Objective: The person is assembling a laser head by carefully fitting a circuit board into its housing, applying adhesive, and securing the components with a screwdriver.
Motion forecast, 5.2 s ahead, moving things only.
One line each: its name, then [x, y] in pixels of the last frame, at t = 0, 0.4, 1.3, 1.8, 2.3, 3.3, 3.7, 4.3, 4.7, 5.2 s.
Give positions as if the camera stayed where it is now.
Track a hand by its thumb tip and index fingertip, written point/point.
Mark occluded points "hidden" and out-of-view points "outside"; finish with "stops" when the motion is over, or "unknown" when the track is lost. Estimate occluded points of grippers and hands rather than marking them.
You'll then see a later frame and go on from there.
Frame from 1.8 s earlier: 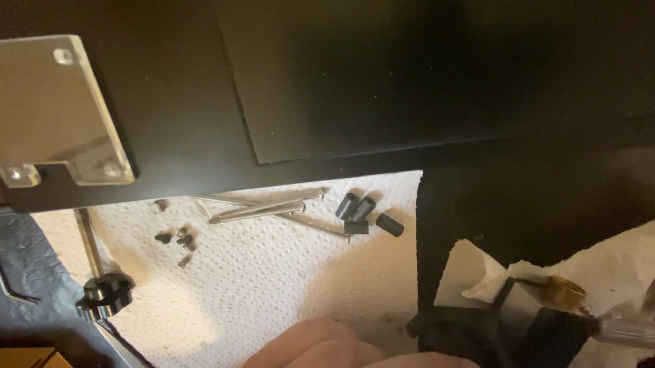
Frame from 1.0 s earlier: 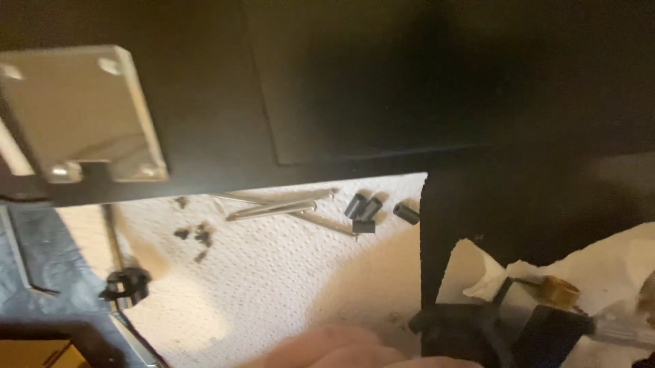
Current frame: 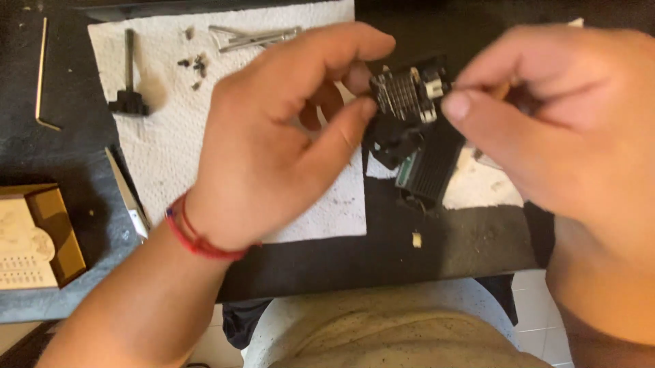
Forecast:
circuit board with black fan: [409, 97] [395, 72] [407, 86] [410, 82] [402, 91] [438, 60] [450, 49] [454, 44] [455, 56] [457, 54]
left hand: [362, 102]/[382, 51] [367, 105]/[396, 75] [377, 132]/[414, 104] [370, 129]/[409, 100] [391, 158]/[423, 82] [391, 135]/[384, 120] [395, 137]/[382, 119] [390, 133]/[378, 117] [379, 140]/[392, 98] [376, 139]/[391, 93]
right hand: [537, 81]/[550, 105] [450, 96]/[463, 124] [445, 92]/[456, 122] [463, 103]/[467, 127] [432, 132]/[456, 158] [444, 96]/[466, 121] [443, 96]/[464, 120] [436, 109]/[456, 119] [420, 127]/[445, 132] [421, 126]/[447, 132]

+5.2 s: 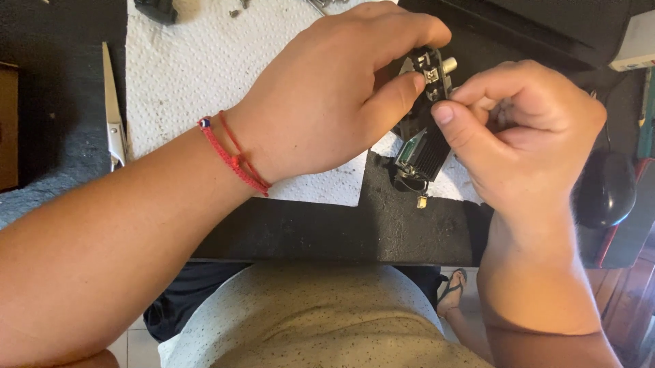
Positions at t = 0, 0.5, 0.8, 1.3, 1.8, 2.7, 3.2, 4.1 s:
circuit board with black fan: [430, 80] [428, 82] [429, 82] [444, 63] [439, 63] hidden hidden [425, 86]
left hand: [417, 84]/[439, 47] [412, 82]/[446, 43] [409, 82]/[443, 42] [394, 57]/[443, 47] outside unknown
right hand: [437, 96]/[459, 103] [427, 103]/[452, 109] [437, 97]/[458, 105] [480, 67]/[489, 80] [475, 66]/[482, 81] [580, 92]/[581, 114] unknown

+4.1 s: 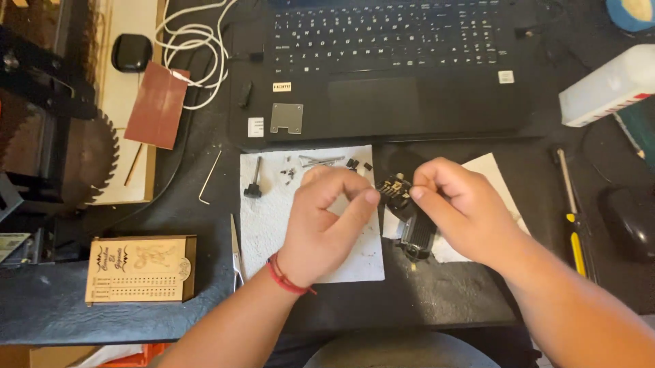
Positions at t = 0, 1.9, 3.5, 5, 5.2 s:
circuit board with black fan: [397, 192] [396, 186] [401, 179] [403, 175] [404, 173]
right hand: [417, 189]/[425, 201] [419, 188]/[424, 197] [430, 177]/[437, 186] [411, 189]/[422, 194] [413, 183]/[419, 188]

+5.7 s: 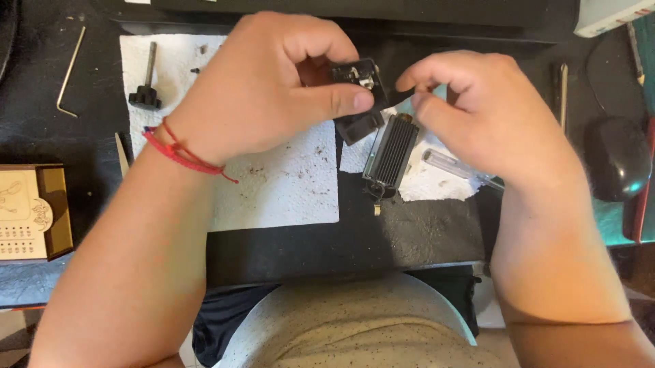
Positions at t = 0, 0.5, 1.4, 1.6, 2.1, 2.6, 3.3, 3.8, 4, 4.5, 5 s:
circuit board with black fan: [358, 87] [361, 80] [343, 68] [343, 68] [343, 68] [343, 68] hidden hidden hidden hidden hidden
laser module cable with small white connector: [377, 210] [378, 202] [412, 174] [425, 178] [416, 169] [422, 176] [408, 158] [403, 154] [401, 155] [399, 156] [398, 175]
small twisted wad of tissue: hidden hidden hidden hidden hidden hidden [451, 191] [447, 180] [436, 178] [405, 169] [403, 179]
left hand: [372, 99]/[352, 92] [361, 88]/[338, 70] [399, 147]/[416, 162] [404, 162]/[403, 170] [409, 166]/[408, 168] [403, 171]/[394, 175] [396, 162]/[384, 176] [387, 158]/[390, 170] [376, 159]/[381, 177] [370, 149]/[350, 163] [378, 168]/[368, 188]
right hand: [424, 98]/[402, 96] [379, 193]/[372, 195] [410, 162]/[431, 164] [446, 153]/[447, 151] [427, 175]/[436, 171] [432, 177]/[421, 178] [454, 188]/[440, 176] [440, 174]/[470, 168] [432, 177]/[473, 164] [399, 167]/[427, 163] [398, 174]/[409, 175]

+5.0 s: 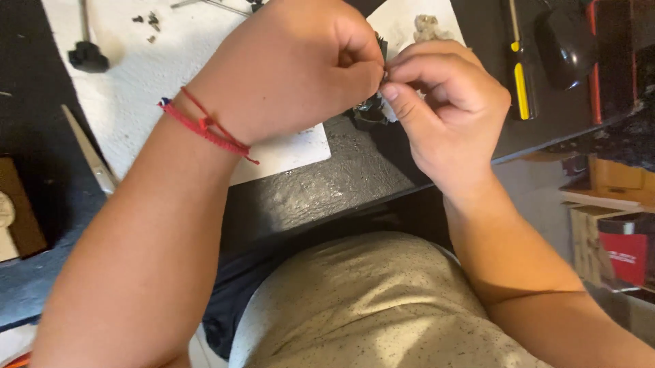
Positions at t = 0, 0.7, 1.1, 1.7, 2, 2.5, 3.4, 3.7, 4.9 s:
laser module cable with small white connector: [386, 75] [362, 141] [358, 142] [359, 152] hidden hidden [366, 157] stops
small twisted wad of tissue: [390, 82] [397, 146] [384, 147] [370, 143] hidden hidden [392, 166] [381, 157] [371, 157]
left hand: [364, 74]/[359, 98] [346, 151]/[359, 155] [348, 155]/[349, 160] [346, 160]/[356, 158] [354, 148]/[350, 142] [352, 200]/[343, 200] [360, 153]/[349, 174] [356, 154]/[353, 163] [348, 159]/[342, 169]
right hand: [384, 77]/[395, 76] [390, 147]/[401, 144] [374, 148]/[389, 150] [366, 140]/[375, 139] [373, 89]/[383, 76] [348, 173]/[362, 166] [394, 164]/[398, 166] [381, 158]/[384, 154] [369, 155]/[371, 162]

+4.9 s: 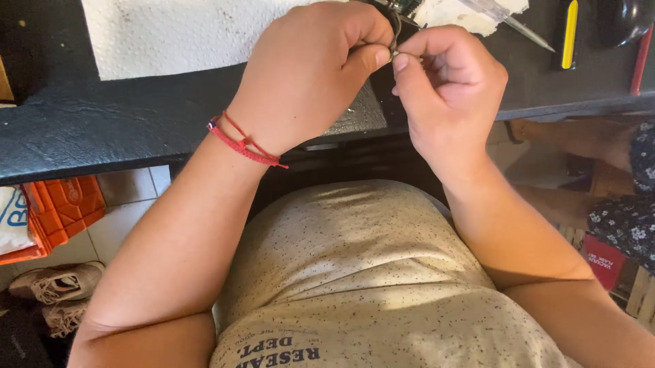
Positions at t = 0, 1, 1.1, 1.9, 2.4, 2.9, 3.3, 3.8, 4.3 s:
small twisted wad of tissue: [403, 55] [409, 58] [411, 58] [407, 63] [416, 65] [418, 66] [415, 76] [408, 64] [417, 71]
right hand: [401, 54]/[403, 60] [411, 60]/[418, 61] [411, 60]/[418, 52] [397, 59]/[399, 58] [399, 55]/[402, 59] [402, 56]/[403, 63] [420, 67]/[421, 75] [412, 64]/[412, 67] [407, 59]/[408, 65]

